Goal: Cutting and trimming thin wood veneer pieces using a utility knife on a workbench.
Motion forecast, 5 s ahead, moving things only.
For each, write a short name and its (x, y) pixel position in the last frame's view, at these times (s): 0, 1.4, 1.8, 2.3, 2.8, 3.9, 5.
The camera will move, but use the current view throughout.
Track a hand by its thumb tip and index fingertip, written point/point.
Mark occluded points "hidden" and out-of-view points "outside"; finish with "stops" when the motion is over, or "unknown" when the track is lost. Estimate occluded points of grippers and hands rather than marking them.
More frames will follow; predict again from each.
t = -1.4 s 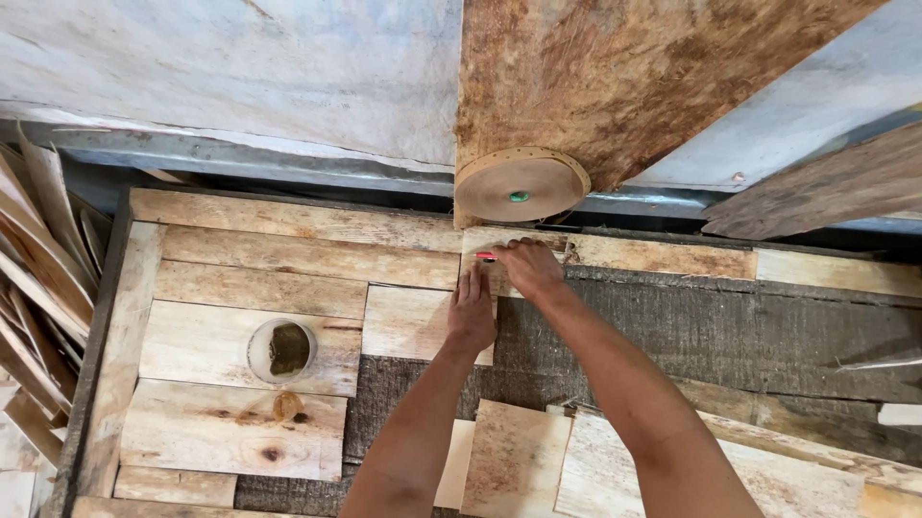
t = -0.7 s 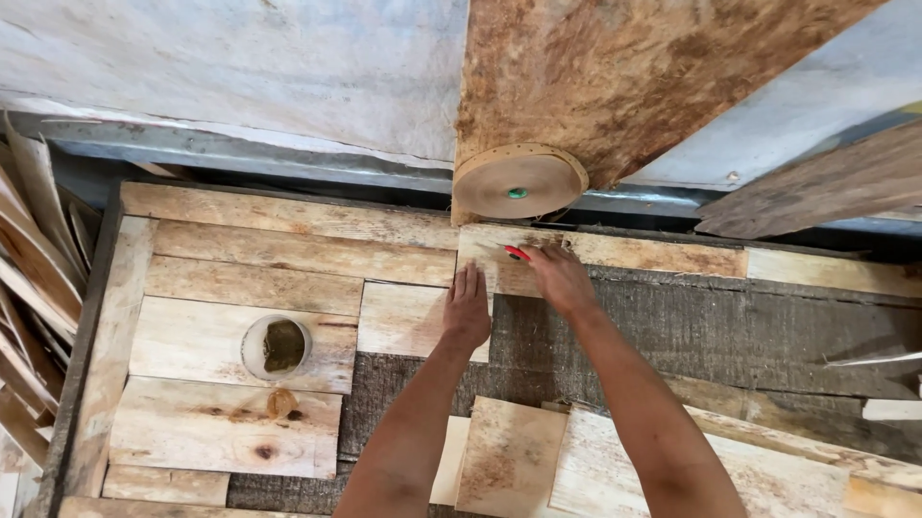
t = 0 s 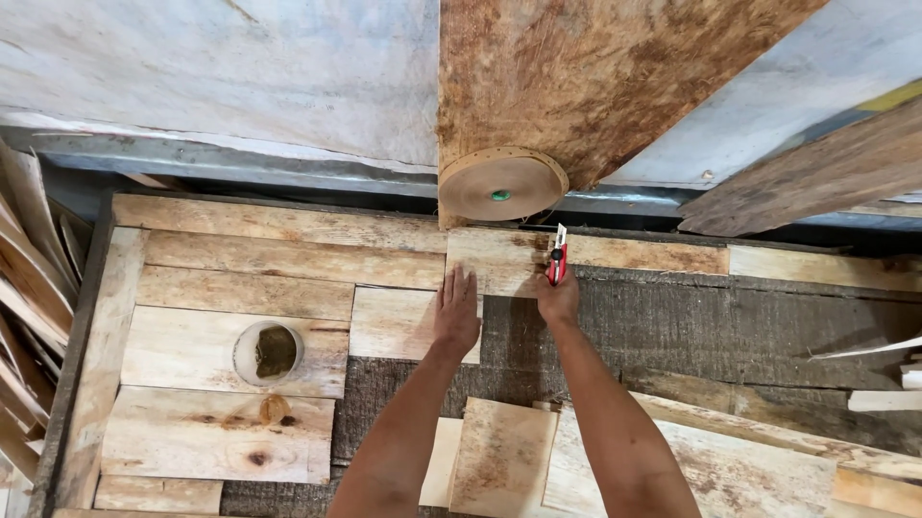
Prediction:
red utility knife: (558, 260) (576, 380) (560, 360) (522, 318) (513, 309) (510, 307) (505, 311)
small pale veneer piece: (498, 263) (506, 331) (502, 337) stops
left hand: (475, 317)/(471, 270) (483, 332)/(472, 314) (487, 339)/(465, 302) (483, 342)/(496, 307) stops
right hand: (539, 275)/(548, 271) (556, 374)/(558, 380) (544, 368)/(544, 371) (520, 338)/(533, 302) (514, 329)/(524, 294) (508, 326)/(519, 294) (505, 334)/(517, 298)

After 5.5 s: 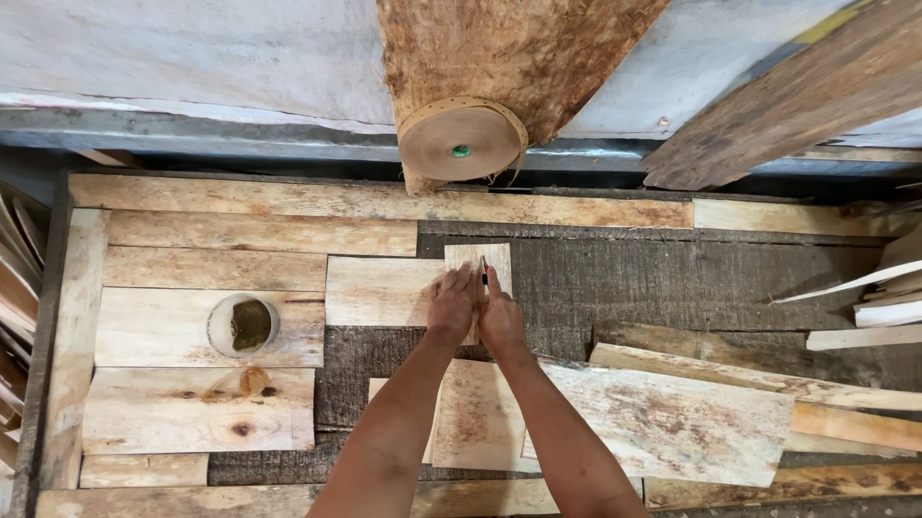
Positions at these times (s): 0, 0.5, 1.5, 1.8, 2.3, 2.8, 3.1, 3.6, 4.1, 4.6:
red utility knife: (484, 278) (484, 286) (484, 301) (485, 303) (485, 313) (487, 328) (496, 308) (493, 295) (491, 299) (492, 304)
small pale veneer piece: (478, 294) (477, 293) (477, 294) (478, 293) (477, 293) (478, 294) (486, 274) (486, 261) stops
right hand: (483, 299)/(495, 265) (484, 308)/(495, 275) (487, 327)/(496, 290) (487, 329)/(497, 293) (488, 337)/(497, 302) (491, 357)/(499, 319) (500, 340)/(508, 301) (496, 319)/(505, 283) (491, 327)/(503, 287) (488, 331)/(504, 293)

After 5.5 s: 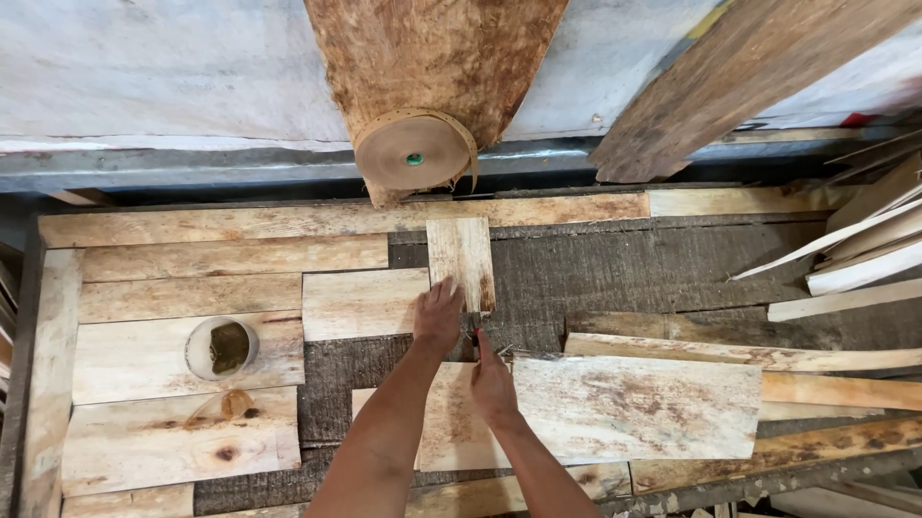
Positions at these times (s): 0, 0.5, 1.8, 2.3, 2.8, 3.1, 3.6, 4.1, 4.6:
red utility knife: (475, 340) (485, 268) (516, 269) (517, 282) (545, 287) (543, 284) (482, 302) (474, 303) (486, 341)
small pale veneer piece: (461, 265) (462, 268) (491, 282) (471, 296) (444, 295) (449, 294) (449, 284) stops
left hand: (445, 321)/(459, 285) (451, 318)/(463, 287) (484, 302)/(481, 285) (471, 298)/(453, 294) (451, 295)/(441, 291) (453, 303)/(443, 287) (449, 327)/(459, 296) (445, 333)/(458, 299) (445, 337)/(458, 301)
right hand: (481, 367)/(487, 330) (481, 288)/(493, 255) (501, 281)/(506, 272) (499, 291)/(506, 283) (521, 297)/(532, 290) (535, 295)/(543, 286) (483, 319)/(491, 283) (478, 320)/(484, 285) (490, 355)/(492, 323)

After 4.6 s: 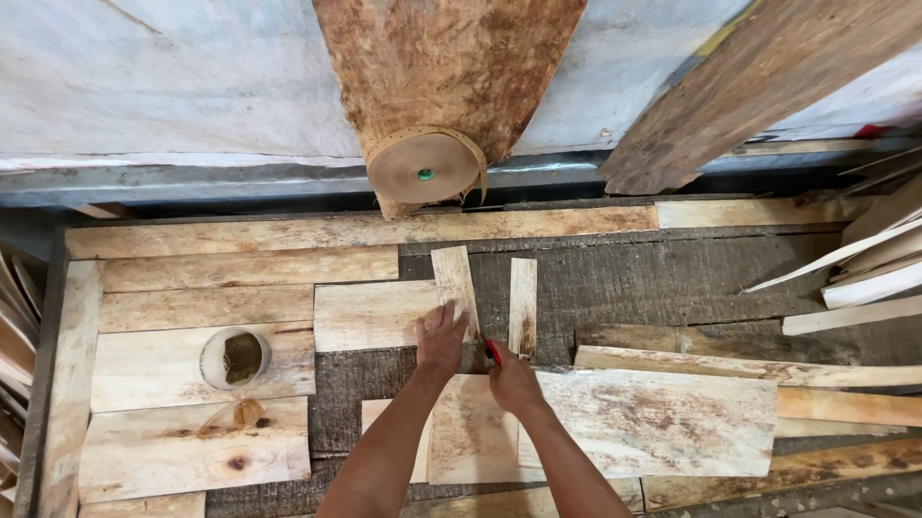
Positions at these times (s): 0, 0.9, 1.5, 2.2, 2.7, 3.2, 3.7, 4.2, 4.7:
red utility knife: (491, 351) (483, 280) (490, 303) (479, 315) (490, 348) (485, 319) (501, 319) (534, 283) (529, 275)
small pale veneer piece: (455, 294) (454, 293) (455, 295) (454, 291) (455, 291) (454, 295) (462, 294) (469, 295) (461, 273)
left hand: (451, 347)/(464, 310) (451, 348)/(463, 306) (451, 348)/(464, 310) (450, 347)/(465, 307) (452, 347)/(464, 307) (450, 336)/(458, 307) (449, 325)/(456, 303) (429, 291)/(444, 294) (437, 281)/(443, 289)
right hand: (496, 365)/(497, 334) (474, 291)/(482, 295) (489, 314)/(499, 297) (485, 333)/(492, 302) (495, 365)/(499, 336) (476, 336)/(487, 332) (479, 331)/(487, 322) (517, 306)/(522, 292) (509, 281)/(513, 276)

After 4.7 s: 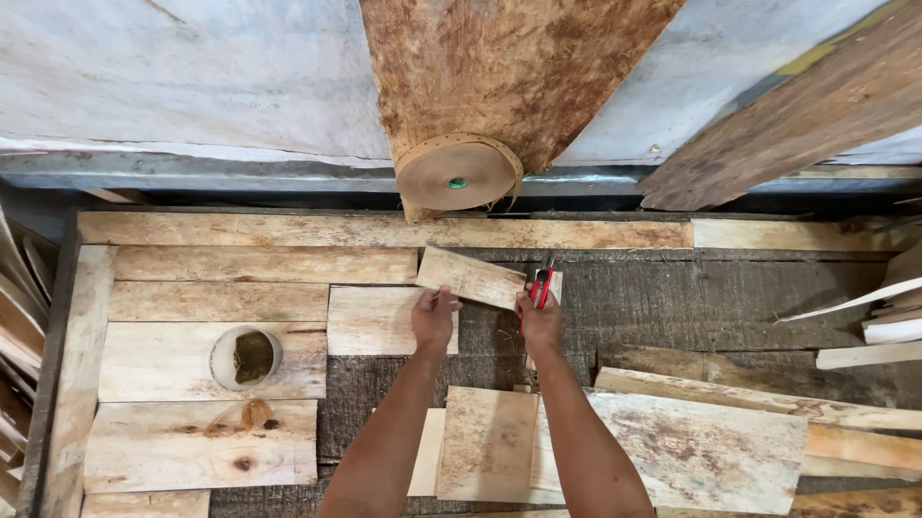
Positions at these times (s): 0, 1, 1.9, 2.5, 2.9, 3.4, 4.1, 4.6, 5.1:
red utility knife: (542, 286) (524, 256) (528, 256) (505, 288) (472, 306) stops
left hand: (446, 287)/(452, 294) (452, 316)/(439, 287) (454, 317)/(440, 283) (435, 334)/(415, 306) (425, 353)/(397, 321) stops
right hand: (521, 291)/(525, 286) (510, 269)/(516, 261) (514, 268)/(518, 260) (493, 305)/(493, 293) (458, 320)/(464, 316) (457, 318)/(461, 311) stops

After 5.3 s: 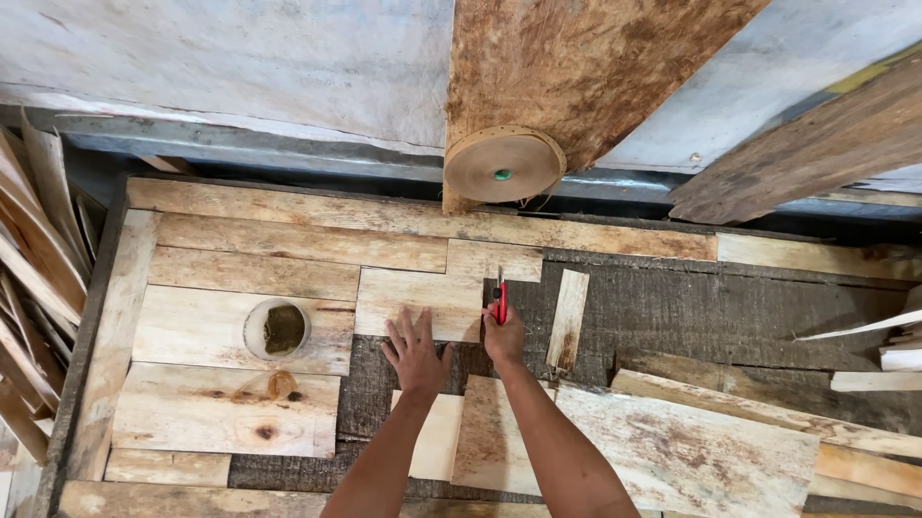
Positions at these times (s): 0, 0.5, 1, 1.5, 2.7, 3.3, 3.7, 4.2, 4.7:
red utility knife: (500, 301) (499, 298) (497, 294) (499, 291) (475, 271) stops
left hand: (451, 345)/(426, 307) (450, 341)/(425, 308) (436, 308)/(427, 277) (437, 306)/(453, 248) (434, 303)/(454, 250) (431, 305)/(453, 250) (433, 307)/(452, 250) (428, 300)/(452, 251) (425, 290)/(452, 251)
right hand: (487, 312)/(489, 304) (488, 311)/(491, 304) (490, 306)/(490, 303) (491, 303)/(492, 299) (486, 277)/(479, 264) (484, 277)/(475, 264) (483, 276)/(474, 265) (495, 271)/(473, 261) (500, 271)/(477, 260)

